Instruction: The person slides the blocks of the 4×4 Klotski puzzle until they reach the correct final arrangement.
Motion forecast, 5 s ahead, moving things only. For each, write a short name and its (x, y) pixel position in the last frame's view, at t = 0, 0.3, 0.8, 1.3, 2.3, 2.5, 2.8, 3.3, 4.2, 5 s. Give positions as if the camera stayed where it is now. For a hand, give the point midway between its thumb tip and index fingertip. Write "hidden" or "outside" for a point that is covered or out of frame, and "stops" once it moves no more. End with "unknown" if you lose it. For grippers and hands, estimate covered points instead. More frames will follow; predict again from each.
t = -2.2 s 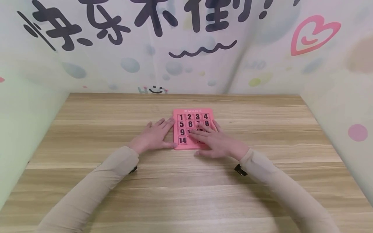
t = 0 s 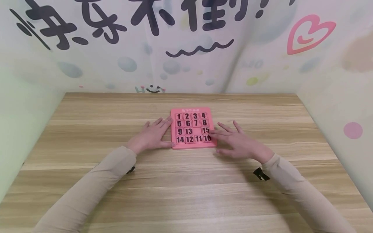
pink number 10 tile: (207, 138) (207, 138) (207, 138) (207, 138) (206, 130) (206, 130) (206, 130) (206, 130) (205, 129) (197, 130)
pink number 11 tile: (199, 138) (199, 138) (199, 138) (199, 138) (199, 138) (199, 138) (207, 138) stops
pink number 15 tile: (206, 130) (206, 130) (206, 131) (205, 131) (198, 131) (198, 131) (198, 131) (198, 131) (199, 138) (199, 138)
right hand: (211, 142) (210, 142) (211, 141) (208, 141) (206, 139) (202, 146) (207, 144) (199, 142) (204, 138) (208, 143)

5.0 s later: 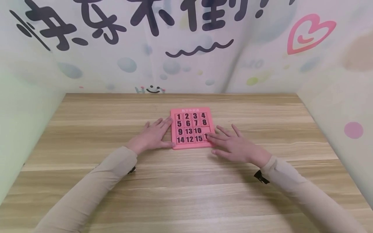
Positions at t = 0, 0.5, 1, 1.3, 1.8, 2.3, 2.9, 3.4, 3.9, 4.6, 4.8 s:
pink number 9 tile: (180, 131) (180, 131) (180, 131) (180, 131) (180, 131) (180, 131) (189, 131) (189, 131) (189, 131) (190, 139) (190, 140)
pink number 12 tile: (190, 139) (190, 139) (190, 139) (191, 140) (199, 140) stops
pink number 13 tile: (189, 131) (189, 131) (189, 131) (189, 131) (189, 131) (189, 140) (190, 140) (190, 140) (184, 140) (181, 140) (181, 140)
pink number 14 tile: (181, 140) (181, 140) (181, 140) (181, 140) (181, 140) (181, 140) (181, 140) (180, 132) stops
pink number 15 tile: (199, 138) (199, 139) (206, 139) hidden hidden hidden hidden hidden hidden hidden hidden
right hand: (208, 143) (203, 142) (202, 145) (194, 147) (194, 140) (192, 146) (189, 140) (184, 141) (187, 147) (192, 146) (182, 141)

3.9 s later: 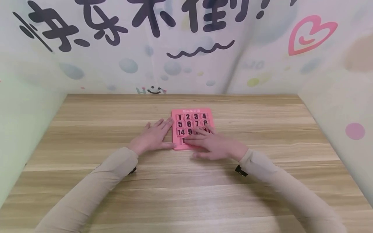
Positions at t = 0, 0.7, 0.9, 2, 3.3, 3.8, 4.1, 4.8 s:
pink number 9 tile: (190, 132) (191, 140) (191, 141) (191, 141) (190, 133) stops
pink number 10 tile: (198, 131) (198, 131) (198, 131) (198, 131) (198, 131) (198, 131) (198, 132) (200, 140)
pink number 12 tile: (199, 140) (199, 140) (199, 140) (199, 140) hidden (195, 140) (191, 140) (191, 140)
pink number 14 tile: (181, 132) (181, 132) (181, 133) (190, 132) (181, 133) stops
right hand: (188, 148) (193, 147) (183, 141) (194, 142) (193, 141) (198, 148) (196, 142) (193, 140)

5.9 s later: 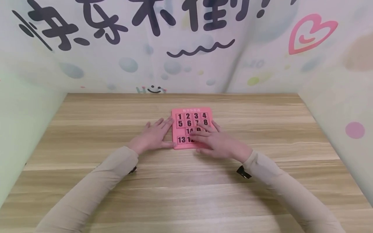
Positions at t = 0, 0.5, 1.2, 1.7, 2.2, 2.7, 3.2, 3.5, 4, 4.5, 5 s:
pink number 7 tile: (197, 123) (197, 123) (197, 123) (197, 123) (197, 123) (197, 123) (197, 123) (197, 123) (197, 123) (198, 131) (198, 131)
pink number 9 tile: (199, 130) (199, 130) (199, 130) (199, 130) (199, 130) (199, 130) (199, 131) (190, 131) stops
pink number 14 tile: (189, 131) (190, 131) (190, 131) (190, 131) (190, 131) (188, 131) (181, 132) stops
right hand: (193, 143) (200, 139) (203, 139) (202, 141) (191, 144) (188, 143) (197, 137) (191, 140) (195, 134) (191, 134) (190, 130)

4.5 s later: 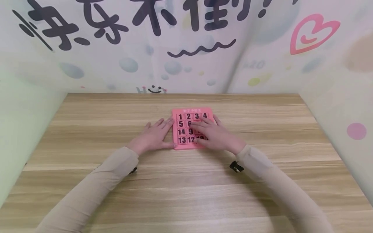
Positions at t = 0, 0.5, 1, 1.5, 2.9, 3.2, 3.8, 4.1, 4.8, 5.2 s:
pink number 9 tile: (191, 131) (191, 131) (191, 131) (191, 131) hidden hidden (190, 132) (188, 132) (183, 132) (182, 132)
pink number 14 tile: (181, 132) (181, 132) (181, 132) (181, 132) (181, 132) (180, 125) stops
right hand: (192, 134) (190, 131) (190, 131) (196, 133) (186, 137) (183, 134) (192, 138) (184, 136) (186, 139) (189, 136)

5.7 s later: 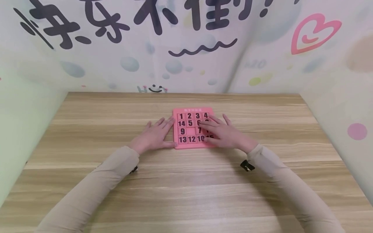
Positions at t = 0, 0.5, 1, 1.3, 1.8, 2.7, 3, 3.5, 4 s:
pink number 5 tile: (190, 124) (190, 124) (190, 124) (191, 123) (191, 130) (191, 131) (191, 131) (191, 131) (182, 132)
pink number 9 tile: (182, 131) (182, 131) (182, 131) (182, 131) (182, 131) (182, 131) (182, 130) (182, 124) (182, 124)
pink number 14 tile: (181, 124) (181, 124) (181, 124) (181, 124) (181, 124) (190, 123) stops
right hand: (201, 132) (203, 135) (199, 134) (194, 133) (193, 139) (191, 134) (185, 139) (190, 132) (186, 134)

